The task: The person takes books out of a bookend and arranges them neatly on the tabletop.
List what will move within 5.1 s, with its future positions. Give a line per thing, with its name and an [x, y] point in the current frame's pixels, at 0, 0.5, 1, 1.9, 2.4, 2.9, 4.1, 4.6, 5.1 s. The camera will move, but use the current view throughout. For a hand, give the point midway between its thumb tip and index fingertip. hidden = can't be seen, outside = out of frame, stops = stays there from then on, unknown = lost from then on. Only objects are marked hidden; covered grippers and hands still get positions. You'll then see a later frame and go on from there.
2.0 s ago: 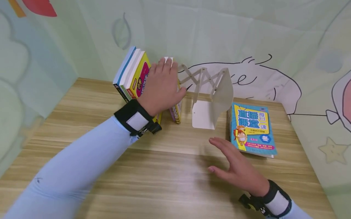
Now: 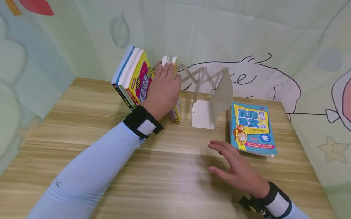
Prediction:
yellow Wimpy Kid book: [175, 92] [175, 92] [177, 93] [178, 93] [176, 92] [182, 92] [184, 95] [182, 98] [180, 103]
left hand: [171, 85] [172, 84] [174, 85] [177, 87] [180, 89] [181, 91] [176, 96] [169, 97] [166, 103]

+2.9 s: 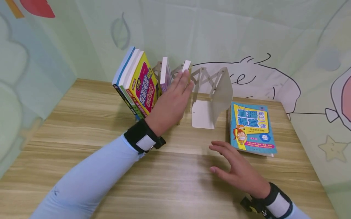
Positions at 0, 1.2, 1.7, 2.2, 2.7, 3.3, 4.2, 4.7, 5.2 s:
yellow Wimpy Kid book: [182, 92] [183, 95] [180, 98] [177, 103] [179, 110] [184, 124] [196, 156] [198, 155] [199, 152]
left hand: [180, 91] [175, 96] [169, 97] [166, 103] [166, 112] [169, 123] [180, 149] [180, 151] [175, 136]
right hand: [202, 156] [204, 155] [204, 155] [205, 155] [205, 155] [206, 152] [206, 154] [211, 157] [215, 154]

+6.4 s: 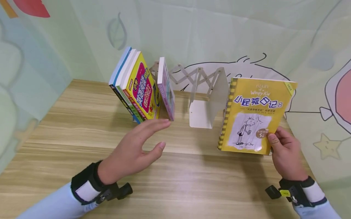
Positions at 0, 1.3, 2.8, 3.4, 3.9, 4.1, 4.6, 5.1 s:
yellow Wimpy Kid book: [254, 116] [248, 126] stops
left hand: [161, 134] [163, 139] [165, 138] [167, 132] [165, 77] [168, 69] [162, 74] [164, 73]
right hand: [257, 128] [260, 130] [201, 150] stops

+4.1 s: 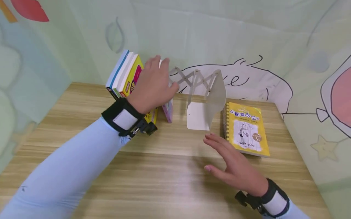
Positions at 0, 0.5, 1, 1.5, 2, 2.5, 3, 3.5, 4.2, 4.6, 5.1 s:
lilac paperback book: [166, 95] [166, 93] [166, 92] [168, 92] [170, 92] [172, 93] [173, 94] [171, 95] [174, 99] [171, 106] [176, 128]
left hand: [165, 72] [159, 76] [161, 75] [164, 76] [168, 77] [172, 81] [173, 81] [170, 86] [171, 93] [164, 101] [165, 124]

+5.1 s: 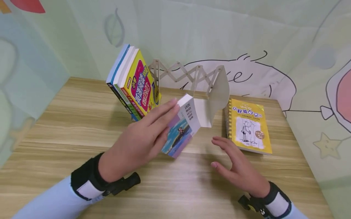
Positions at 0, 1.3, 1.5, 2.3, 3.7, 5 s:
lilac paperback book: [180, 127] [190, 153] [192, 151] [219, 134] [252, 125] [250, 125]
left hand: [168, 122] [174, 138] [169, 132] [156, 128] [154, 132] [156, 134]
right hand: [204, 151] [205, 158] [207, 156] [229, 143] [262, 129] [225, 136]

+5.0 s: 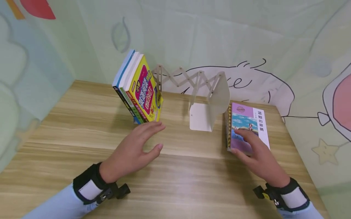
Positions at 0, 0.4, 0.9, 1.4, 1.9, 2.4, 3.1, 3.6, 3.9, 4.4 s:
yellow and magenta workbook: [145, 92] [145, 92] [145, 92] [145, 92] [148, 93] [151, 93] [154, 92] stops
left hand: [159, 136] [161, 138] [155, 125] [141, 83] [141, 85] [147, 84] [153, 83] [155, 83] [156, 84] [157, 86]
right hand: [225, 140] [205, 152] [200, 155] [200, 157] [201, 157] [199, 158] [198, 158] [197, 155] [198, 153] [201, 153]

